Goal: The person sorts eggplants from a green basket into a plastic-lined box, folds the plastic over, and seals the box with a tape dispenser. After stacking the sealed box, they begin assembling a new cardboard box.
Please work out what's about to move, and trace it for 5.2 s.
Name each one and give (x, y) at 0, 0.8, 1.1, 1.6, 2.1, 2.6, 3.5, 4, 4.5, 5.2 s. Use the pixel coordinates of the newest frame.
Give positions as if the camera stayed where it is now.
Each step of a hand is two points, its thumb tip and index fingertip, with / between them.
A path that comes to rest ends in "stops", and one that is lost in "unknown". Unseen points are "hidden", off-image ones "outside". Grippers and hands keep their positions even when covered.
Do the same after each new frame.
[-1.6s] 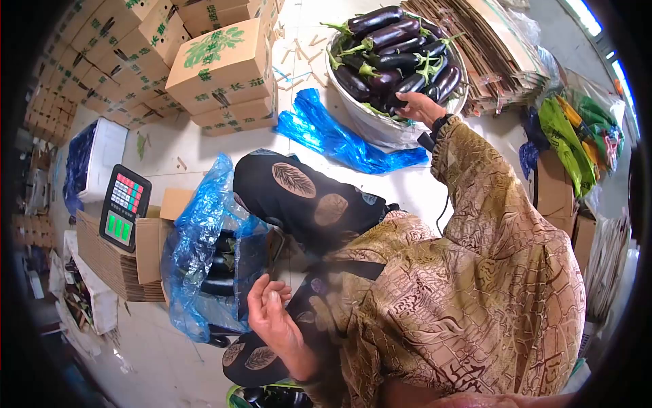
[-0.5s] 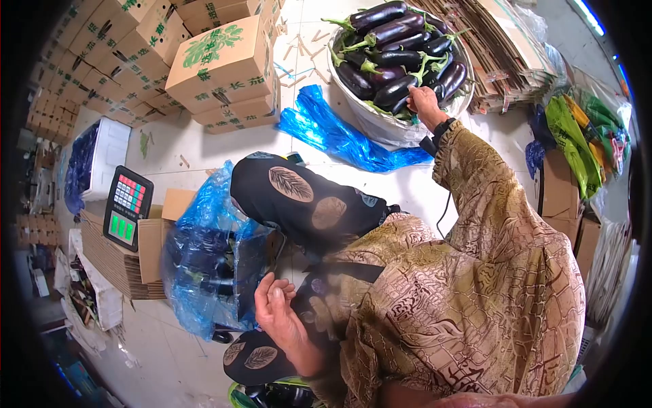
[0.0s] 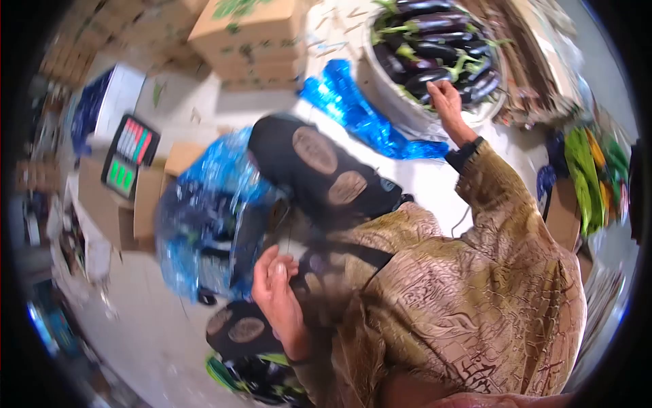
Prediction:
plump dark eggplant: (427, 81) (418, 92) (388, 94) (259, 210) (197, 268) (448, 82) hidden hidden hidden hidden
left hand: (278, 265)/(272, 250) (270, 293)/(266, 277) (271, 277)/(265, 261) (293, 266)/(282, 243) (287, 238)/(251, 215) (341, 227)/(330, 204) (280, 329)/(264, 312) (296, 390)/(291, 386) (297, 405)/(295, 406) (288, 397)/(269, 402)
right hand: (429, 83)/(430, 90) (439, 91)/(428, 75) (404, 84)/(392, 73) (347, 146)/(311, 126) (265, 249)/(239, 204) (442, 78)/(429, 79) (352, 98)/(346, 81) (239, 290)/(215, 288) (235, 263)/(226, 265) (238, 268)/(226, 268)

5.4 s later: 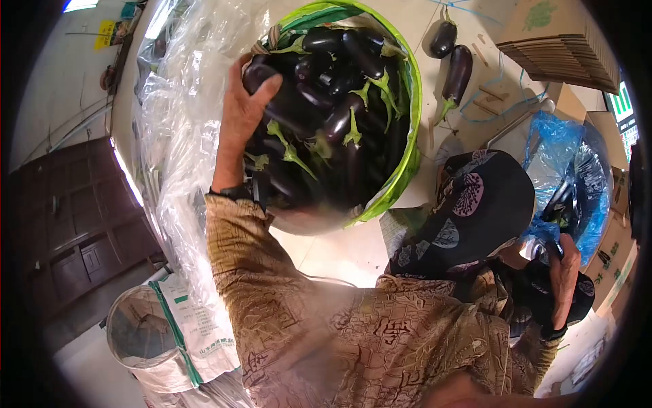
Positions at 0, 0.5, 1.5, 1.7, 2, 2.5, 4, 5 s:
dark purple eggplant: (284, 101) (364, 96) (368, 98) (368, 98) (368, 98) hidden hidden hidden
long dark eggplant: hidden hidden (272, 86) (274, 83) (287, 90) (374, 81) hidden hidden
long glossy purple eggplant: hidden hidden hidden hidden hidden hidden (345, 84) (591, 138)
blue plastic liner bag: (566, 184) (565, 185) (566, 181) (567, 182) (566, 182) (566, 180) (564, 183) (571, 199)
left hand: (282, 86)/(258, 64) (354, 83)/(340, 75) (284, 99)/(266, 92) (283, 96)/(262, 90) (286, 114)/(273, 112) (354, 120)/(355, 108) (296, 117)/(328, 99) (592, 148)/(584, 125)

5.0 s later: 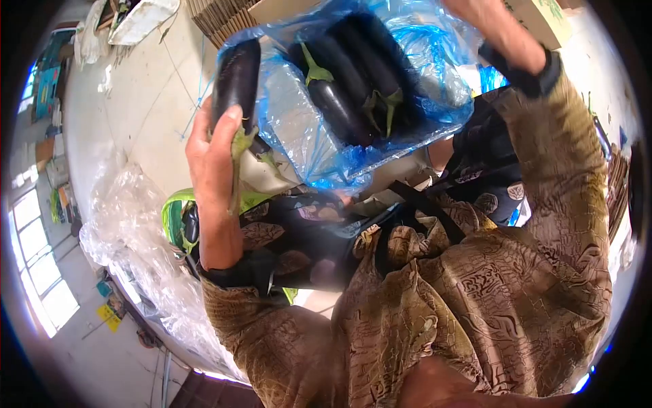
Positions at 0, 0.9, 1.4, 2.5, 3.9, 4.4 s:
long glossy purple eggplant: (236, 90) (250, 93) (299, 108) (365, 91) hidden (335, 88)
thick eggplant with long green stem: (341, 110) (364, 79) (391, 69) (486, 172) (369, 96) (146, 224)
left hand: (232, 108)/(230, 93) (226, 120)/(237, 97) (282, 154)/(265, 104) (325, 120)/(321, 78) (373, 123)/(346, 59) (125, 213)/(113, 192)
right hand: outside (315, 8)/(314, 24) outside/(325, 15) (368, 112)/(375, 146) (325, 21)/(318, 50) (353, 102)/(330, 66)

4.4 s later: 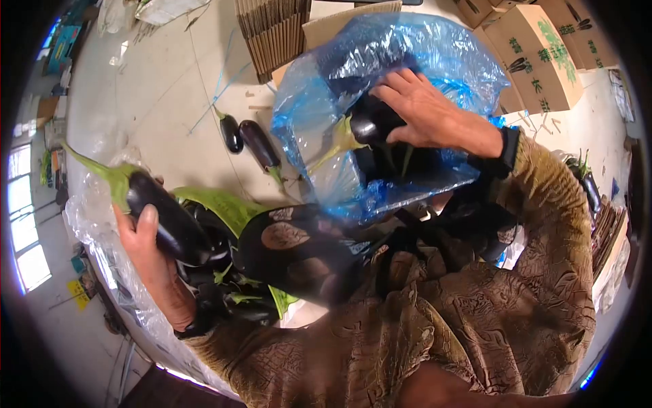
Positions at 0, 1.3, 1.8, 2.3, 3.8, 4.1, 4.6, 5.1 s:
long glossy purple eggplant: (379, 118) (369, 139) (369, 139) (369, 139) (369, 139) (367, 133) (366, 125) (454, 140)
thick eggplant with long green stem: (166, 217) (250, 283) hidden hidden hidden hidden hidden hidden
blue plastic liner bag: (377, 117) (377, 117) (377, 117) (392, 112) (390, 127) (380, 126) stops
left hand: (148, 202)/(130, 174) (234, 274)/(227, 277) (229, 183)/(220, 167) (290, 138)/(273, 103) (370, 126)/(378, 102) (329, 96)/(325, 66) (319, 81)/(308, 55) (298, 77)/(295, 76)
right hand: (392, 134)/(378, 96) (394, 169)/(396, 151) (433, 104)/(424, 93) (440, 85)/(437, 55) (443, 61)/(400, 20) (366, 125)/(365, 94) (344, 82)/(349, 75) (398, 89)/(390, 81)

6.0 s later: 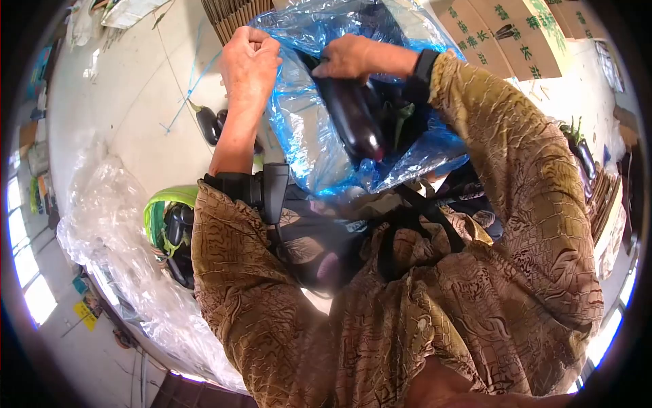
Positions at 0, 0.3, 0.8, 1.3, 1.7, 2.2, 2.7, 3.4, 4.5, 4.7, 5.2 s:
blue plastic liner bag: (362, 102) (360, 105) (367, 100) (388, 101) (417, 118) (390, 117) (421, 131) (421, 119) (369, 96) (359, 91) (353, 87)
left hand: (271, 41)/(269, 41) (275, 44)/(271, 45) (288, 55)/(287, 53) (331, 79)/(325, 57) (392, 176)/(397, 157) (339, 181)/(326, 161) (429, 125)/(429, 93) (416, 89)/(418, 76) (350, 66)/(363, 54) (381, 108)/(389, 102) (388, 91)/(399, 82)
right hand: (308, 77)/(322, 73) (327, 91)/(326, 68) (348, 93)/(350, 69) (441, 112)/(420, 107) (452, 75)/(456, 33) (468, 109)/(467, 97) (425, 131)/(406, 100) (483, 66)/(473, 72) (388, 94)/(395, 100) (418, 148)/(409, 144) (399, 140)/(394, 136)

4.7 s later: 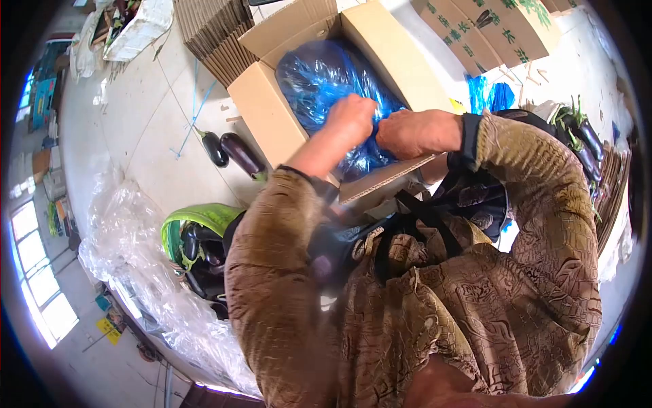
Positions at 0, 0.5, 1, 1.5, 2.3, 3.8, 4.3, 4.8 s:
blue plastic liner bag: (339, 105) (333, 103) (340, 106) (357, 117) (357, 117) hidden hidden hidden
brown cardboard box: (341, 102) (341, 102) (340, 103) (343, 103) (346, 98) (347, 103) (358, 94) hidden
left hand: (362, 119)/(371, 111) (364, 102)/(375, 92) (280, 43)/(275, 22) (323, 80)/(315, 62) (365, 124)/(332, 72) (354, 85)/(325, 58) (367, 82)/(348, 52) unknown
right hand: (401, 153)/(393, 150) (383, 147)/(379, 143) (349, 112)/(335, 104) (393, 128)/(384, 106) (415, 59)/(408, 45) (340, 62)/(323, 12) (361, 52)/(356, 12) unknown

